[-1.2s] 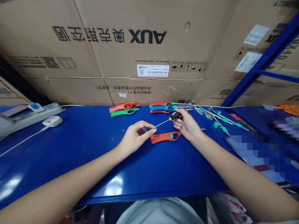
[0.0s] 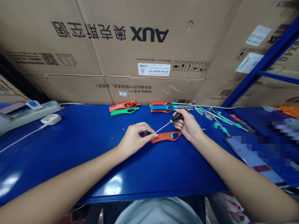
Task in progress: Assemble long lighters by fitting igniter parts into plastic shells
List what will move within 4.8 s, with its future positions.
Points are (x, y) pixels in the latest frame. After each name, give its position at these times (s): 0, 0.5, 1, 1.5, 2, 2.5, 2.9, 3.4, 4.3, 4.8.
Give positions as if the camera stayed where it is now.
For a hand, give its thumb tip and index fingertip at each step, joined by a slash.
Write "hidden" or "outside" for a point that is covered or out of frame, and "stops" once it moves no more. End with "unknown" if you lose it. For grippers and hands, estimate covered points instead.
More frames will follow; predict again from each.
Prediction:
black and yellow screwdriver: (172, 120) (173, 120) (173, 121) (173, 125) (165, 126) (169, 120) (167, 125) (164, 128) (164, 122) (168, 125)
left hand: (158, 135)/(156, 136) (158, 136)/(156, 137) (158, 136)/(156, 137) (157, 140)/(157, 140) (158, 142)/(157, 142) (155, 143)/(159, 136) (157, 146)/(160, 140) (158, 146)/(158, 142) (158, 147)/(160, 139) (159, 147)/(161, 140)
right hand: (175, 109)/(176, 115) (176, 108)/(177, 115) (176, 109)/(177, 116) (171, 117)/(173, 116) (163, 135)/(162, 114) (168, 123)/(175, 105) (164, 132)/(170, 113) (163, 136)/(167, 118) (163, 124)/(166, 108) (164, 126)/(164, 112)

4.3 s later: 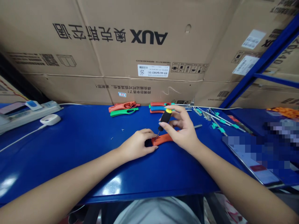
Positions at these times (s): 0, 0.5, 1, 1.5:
right hand: (162, 124)/(165, 109) (163, 126)/(162, 112) (170, 122)/(160, 106) (163, 127)/(161, 111)

